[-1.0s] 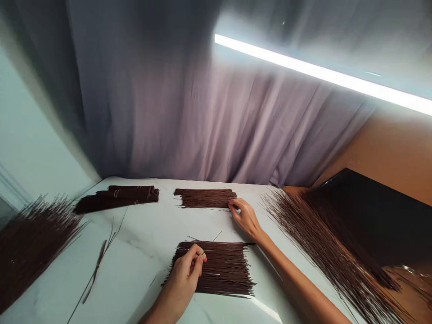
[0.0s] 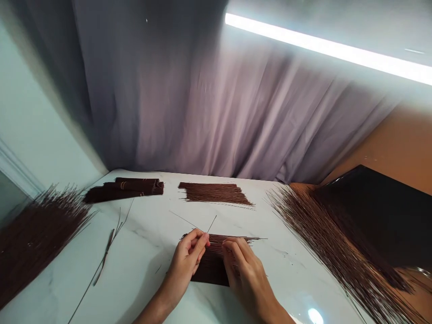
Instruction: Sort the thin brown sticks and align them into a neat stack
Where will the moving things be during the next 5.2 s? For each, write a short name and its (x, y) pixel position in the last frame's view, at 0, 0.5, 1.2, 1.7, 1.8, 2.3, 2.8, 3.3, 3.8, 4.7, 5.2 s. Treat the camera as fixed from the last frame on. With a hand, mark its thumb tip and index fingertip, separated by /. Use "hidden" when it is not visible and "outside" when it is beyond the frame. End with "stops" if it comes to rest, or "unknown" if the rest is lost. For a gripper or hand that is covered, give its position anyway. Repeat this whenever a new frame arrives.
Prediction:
thin brown stick: (206, 234) (206, 234) (212, 242) (209, 239) (201, 232) (202, 234) (214, 261) (209, 257) (207, 256) (216, 265) (225, 243)
left hand: (210, 231)/(209, 246) (210, 232)/(208, 246) (222, 255)/(216, 274) (219, 254)/(212, 274) (213, 243)/(207, 260) (213, 245)/(208, 262) (208, 240)/(212, 259) (218, 259)/(211, 268) (219, 267)/(213, 275) (221, 261)/(213, 269) (226, 251)/(225, 256)
right hand: (229, 250)/(222, 251) (227, 250)/(222, 253) (240, 252)/(232, 259) (232, 243)/(225, 255) (232, 259)/(226, 269) (232, 251)/(224, 260) (230, 262)/(233, 274) (244, 252)/(243, 260) (250, 251)/(235, 241) (241, 252)/(232, 250) (216, 282)/(209, 288)

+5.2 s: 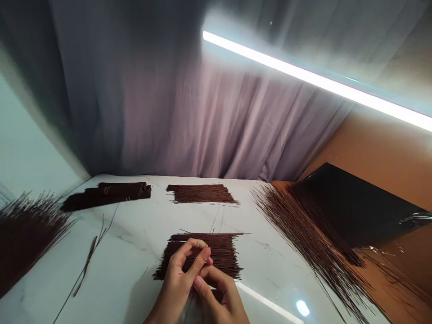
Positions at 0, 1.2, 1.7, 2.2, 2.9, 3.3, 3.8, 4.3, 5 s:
flat stack of brown sticks: (202, 257) (202, 257) (209, 256) (209, 257) (211, 256) (211, 256) (212, 254) (205, 256) (205, 256)
left hand: (209, 246)/(209, 251) (210, 237)/(212, 240) (201, 254)/(210, 237) (205, 259)/(213, 237) (205, 249)/(208, 230) (209, 260)/(208, 237) (210, 258)/(212, 237) (199, 245)/(207, 249) (197, 246)/(201, 252)
right hand: (200, 276)/(195, 283) (326, 255)/(322, 252) (245, 242)/(239, 231) (240, 232)/(234, 231) (222, 248)/(220, 246) (224, 246)/(223, 251) (230, 245)/(221, 245) (224, 203)/(225, 203) (224, 197)/(223, 199)

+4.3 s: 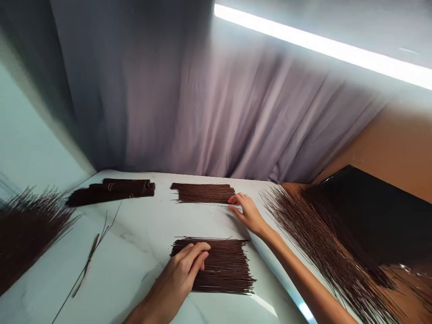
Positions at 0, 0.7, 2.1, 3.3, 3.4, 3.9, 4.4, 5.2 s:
thin brown stick: hidden hidden (194, 234) (196, 240) (197, 243) (195, 237) stops
left hand: (203, 252)/(211, 257) (201, 253)/(205, 260) (197, 233)/(198, 248) (204, 241)/(201, 259) (210, 251)/(205, 270) (196, 234)/(195, 253) (192, 230)/(195, 241) (200, 237)/(193, 250)
right hand: (231, 206)/(232, 205) (231, 199)/(230, 201) (220, 258)/(210, 256) (219, 243)/(217, 253) (219, 230)/(217, 239) (220, 232)/(217, 239) (226, 211)/(227, 215) (207, 222)/(207, 223)

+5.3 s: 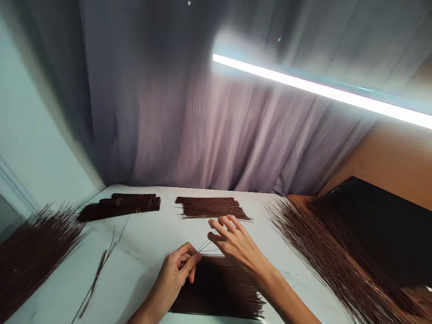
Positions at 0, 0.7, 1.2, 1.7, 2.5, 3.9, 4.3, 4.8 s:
thin brown stick: (202, 249) (207, 247) (210, 248) (212, 245) (218, 246) hidden hidden hidden
left hand: (203, 251)/(198, 264) (200, 251)/(195, 264) (202, 254)/(198, 266) (202, 254)/(206, 248) (212, 261)/(215, 259) (216, 207)/(217, 203) (222, 238)/(232, 236) (218, 272)/(219, 270)
right hand: (213, 238)/(215, 239) (235, 226)/(238, 233) (238, 225)/(239, 231) (238, 220)/(239, 228) (219, 259)/(214, 258) (305, 265)/(305, 253) (251, 250)/(236, 239) (272, 244)/(270, 245)

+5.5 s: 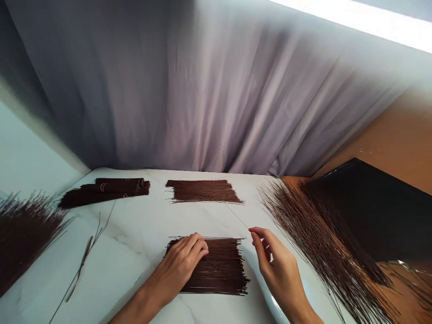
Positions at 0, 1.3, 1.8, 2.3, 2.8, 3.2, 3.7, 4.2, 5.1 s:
thin brown stick: (241, 221) (236, 221) (226, 239) (212, 238) (213, 237) (212, 237) (211, 239) (210, 249) (198, 245)
left hand: (204, 250)/(207, 256) (199, 249)/(204, 258) (205, 242)/(206, 254) (216, 239)/(216, 250) (216, 234)/(214, 247) (215, 233)/(214, 250) (219, 248)/(218, 266) (215, 253)/(213, 274) (207, 251)/(201, 272)
right hand: (254, 237)/(250, 233) (253, 240)/(247, 236) (252, 251)/(253, 236) (235, 255)/(235, 236) (232, 255)/(232, 237) (231, 256)/(230, 238) (230, 250)/(226, 258) (224, 271)/(223, 282) (224, 263)/(219, 274)

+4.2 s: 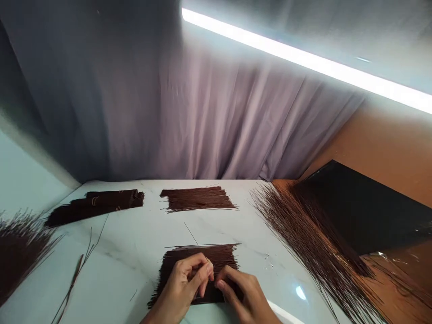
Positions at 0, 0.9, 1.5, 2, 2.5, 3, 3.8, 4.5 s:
thin brown stick: (206, 257) (194, 254) (193, 266) (197, 269) (194, 256) (206, 243) (223, 254) hidden
left hand: (211, 259)/(209, 281) (203, 259)/(197, 281) (201, 265)/(199, 274) (200, 270)/(197, 281) (197, 263)/(196, 272) (196, 257)/(193, 268) (208, 268)/(204, 259) (191, 262)/(197, 263)
right hand: (220, 278)/(220, 290) (219, 269)/(215, 280) (219, 280)/(219, 292) (237, 249)/(235, 257) (205, 246)/(200, 245) (235, 239)/(229, 227) (222, 257)/(217, 269) (273, 218)/(276, 211)

